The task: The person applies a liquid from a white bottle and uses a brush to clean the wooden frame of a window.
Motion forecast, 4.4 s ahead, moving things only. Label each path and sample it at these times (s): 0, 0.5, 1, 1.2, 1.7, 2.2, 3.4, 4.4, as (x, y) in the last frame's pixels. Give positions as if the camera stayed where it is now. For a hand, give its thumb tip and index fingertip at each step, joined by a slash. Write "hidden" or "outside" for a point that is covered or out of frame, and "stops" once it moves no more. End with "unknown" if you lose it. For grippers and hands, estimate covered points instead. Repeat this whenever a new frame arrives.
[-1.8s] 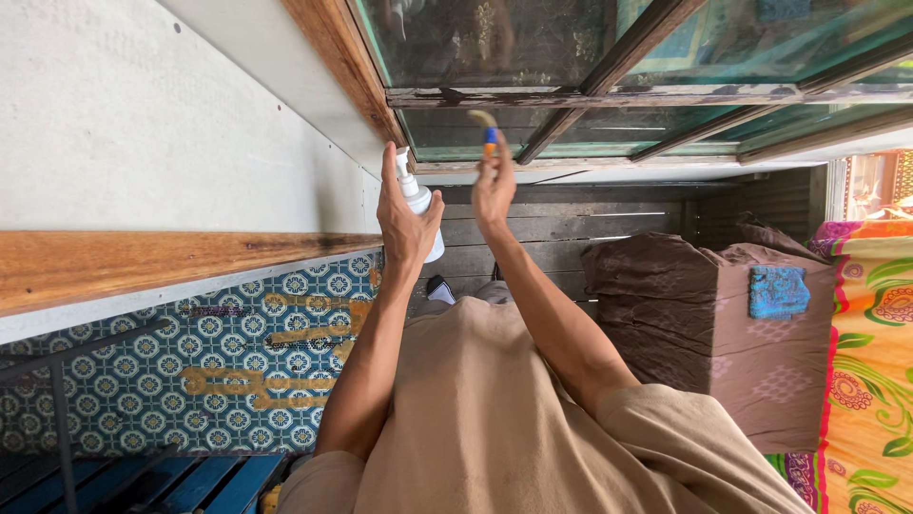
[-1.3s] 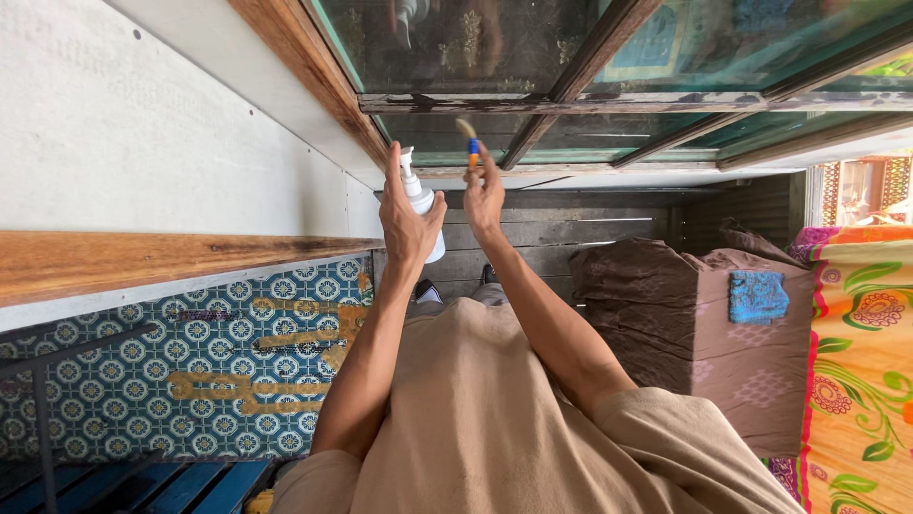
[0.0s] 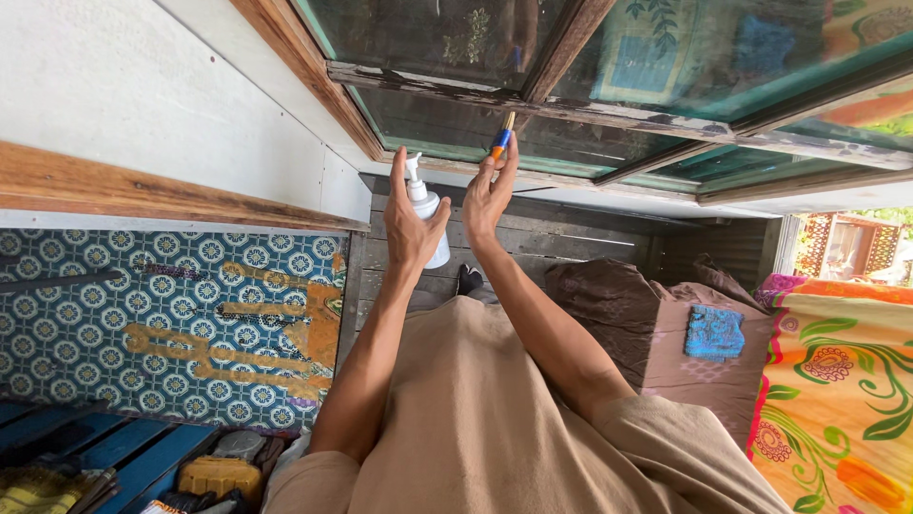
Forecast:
white pump bottle: (425, 211) (425, 218) (415, 206) (411, 204) (419, 201) (461, 200) (537, 191) (496, 202)
small brush with blue and orange handle: (502, 140) (498, 151) (493, 151) (484, 150) (486, 147) (532, 150) (553, 172) (556, 150)
left hand: (447, 201)/(398, 149) (446, 209)/(400, 156) (439, 201)/(397, 141) (436, 200)/(398, 137) (445, 200)/(415, 132) (484, 201)/(466, 132) (555, 192)/(546, 128) (514, 193)/(482, 140)
right hand: (487, 158)/(508, 136) (491, 164)/(507, 145) (480, 168)/(498, 149) (477, 167)/(492, 146) (483, 163)/(501, 140) (525, 171)/(547, 149) (551, 194)/(556, 170) (549, 171)/(560, 145)

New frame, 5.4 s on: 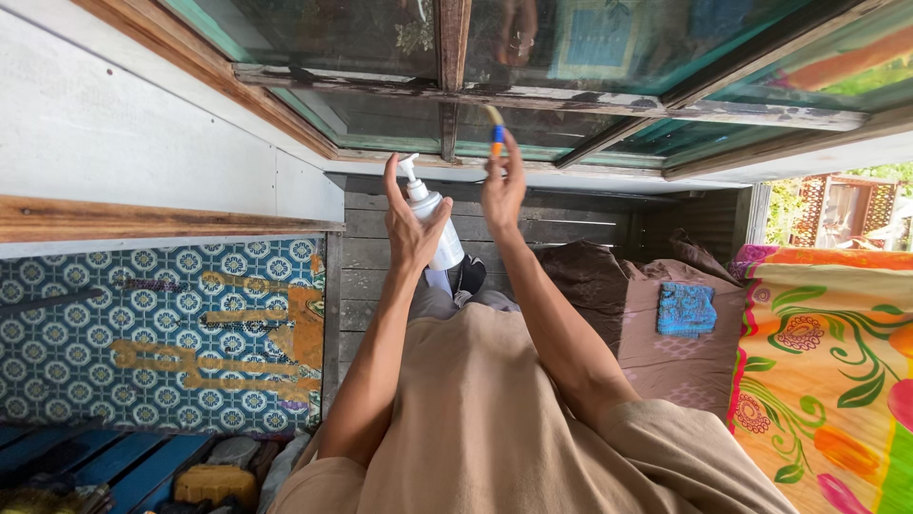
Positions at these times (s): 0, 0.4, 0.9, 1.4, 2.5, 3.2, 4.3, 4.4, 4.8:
white pump bottle: (427, 211) (429, 205) (430, 190) (433, 186) (483, 184) (585, 168) (540, 184) (531, 185) (530, 190)
small brush with blue and orange handle: (498, 136) (469, 142) (484, 137) (495, 136) (557, 151) (583, 147) (537, 143) (546, 135) (551, 133)
left hand: (448, 200)/(392, 155) (451, 194)/(401, 141) (452, 183)/(412, 124) (458, 181)/(421, 119) (504, 177)/(473, 121) (606, 157)/(577, 108) (556, 171)/(523, 122) (549, 172)/(509, 124) (550, 179)/(509, 125)
right hand: (491, 158)/(503, 132) (475, 164)/(486, 133) (484, 155)/(500, 129) (488, 152)/(507, 129) (544, 166)/(560, 149) (587, 178)/(588, 150) (544, 161)/(550, 135) (546, 156)/(552, 129) (554, 153)/(566, 127)

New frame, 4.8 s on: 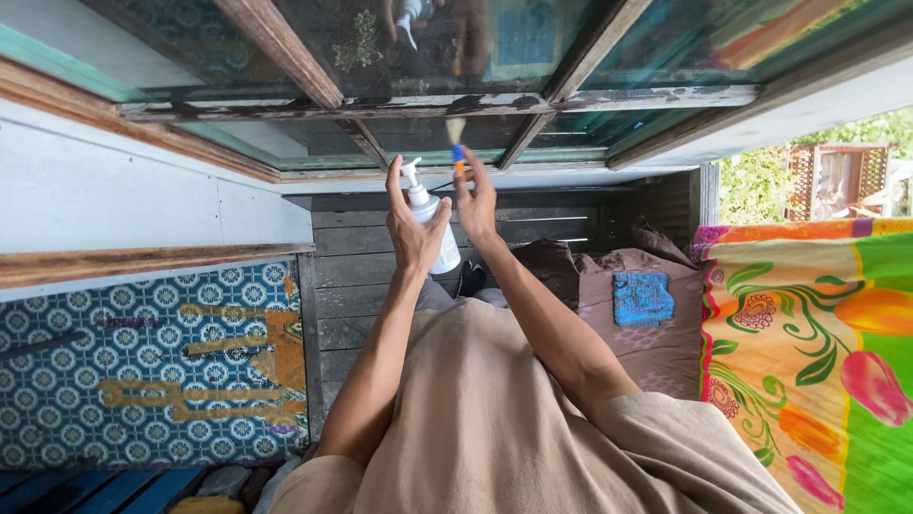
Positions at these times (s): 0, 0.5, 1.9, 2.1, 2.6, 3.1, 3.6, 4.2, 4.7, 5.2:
white pump bottle: (428, 216) (422, 210) (422, 208) (423, 207) (444, 206) (492, 197) (514, 182) (535, 164) (529, 159) (517, 163)
small brush with blue and orange handle: (458, 153) (503, 154) (502, 137) (527, 145) (526, 139) (523, 148) (522, 150) (541, 150) (539, 144) (557, 134)
left hand: (448, 202)/(395, 157) (443, 202)/(400, 149) (444, 202)/(414, 138) (444, 203)/(413, 140) (464, 198)/(431, 137) (514, 195)/(490, 130) (536, 176)/(511, 113) (554, 160)/(541, 103) (547, 155)/(532, 95) (531, 160)/(521, 102)
right hand: (465, 172)/(472, 145) (494, 165)/(507, 154) (496, 156)/(515, 137) (519, 158)/(537, 139) (519, 159)/(534, 132) (527, 167)/(535, 138) (525, 171)/(534, 143) (546, 171)/(549, 145) (542, 164)/(549, 137) (555, 157)/(560, 129)

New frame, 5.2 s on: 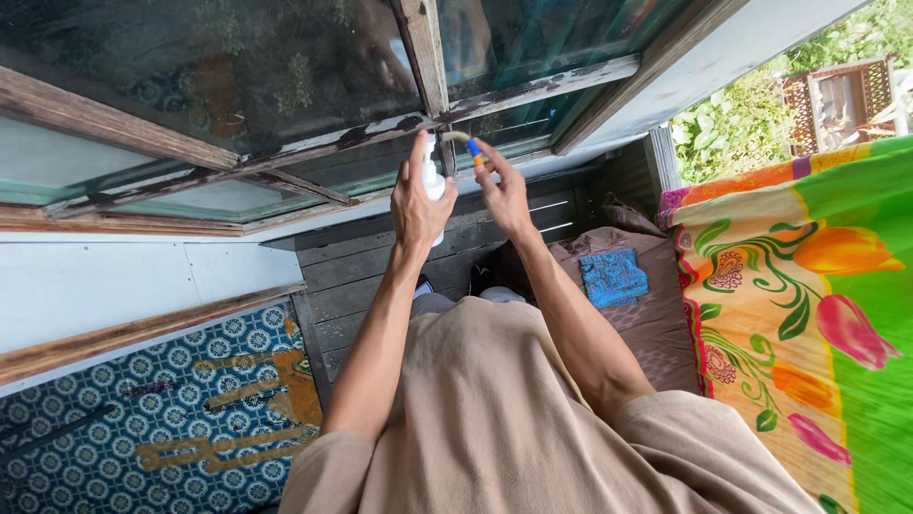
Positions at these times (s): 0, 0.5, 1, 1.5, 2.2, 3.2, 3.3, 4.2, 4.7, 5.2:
white pump bottle: (434, 190) (422, 207) (430, 213) (432, 216) (415, 215) (421, 199) (425, 196) (473, 165) (506, 157) (540, 135)
small brush with blue and orange handle: (474, 150) (457, 165) (474, 159) (462, 150) (527, 130) (518, 138) (543, 129) (510, 117) (531, 109) (562, 104)
left hand: (450, 183)/(421, 132) (442, 194)/(398, 149) (446, 200)/(396, 153) (455, 203)/(406, 152) (437, 205)/(395, 149) (445, 194)/(414, 130) (448, 192)/(417, 126) (496, 158)/(461, 94) (529, 151)/(498, 89) (559, 131)/(540, 69)
right hand: (477, 173)/(476, 144) (461, 185)/(458, 160) (481, 177)/(479, 152) (467, 172)/(471, 140) (515, 148)/(526, 124) (514, 155)/(521, 132) (531, 145)/(542, 127) (510, 140)/(516, 107) (536, 127)/(544, 96) (570, 127)/(570, 92)

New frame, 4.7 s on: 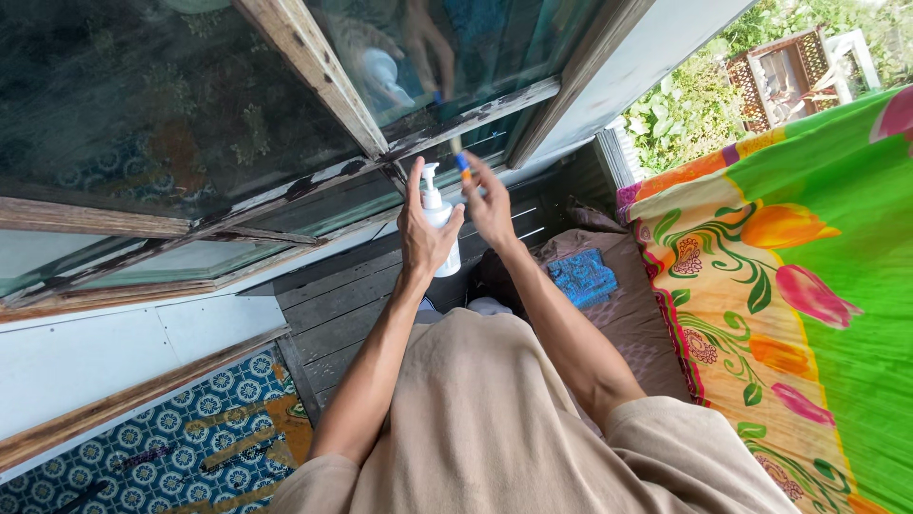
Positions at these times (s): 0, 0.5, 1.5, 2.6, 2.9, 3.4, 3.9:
white pump bottle: (438, 218) (471, 190) (443, 208) (464, 207) (486, 199) (546, 153) (543, 143)
small brush with blue and orange handle: (462, 163) (488, 157) (521, 134) (514, 146) (497, 156) (552, 146) hidden
left hand: (460, 210)/(418, 158) (489, 183)/(460, 130) (463, 196)/(423, 153) (483, 197)/(447, 146) (505, 192)/(474, 138) (563, 148)/(554, 87) (561, 140)/(552, 70)
right hand: (470, 179)/(473, 149) (500, 177)/(493, 146) (514, 153)/(522, 126) (511, 163)/(514, 143) (507, 170)/(508, 150) (552, 167)/(553, 147) (549, 152)/(550, 128)

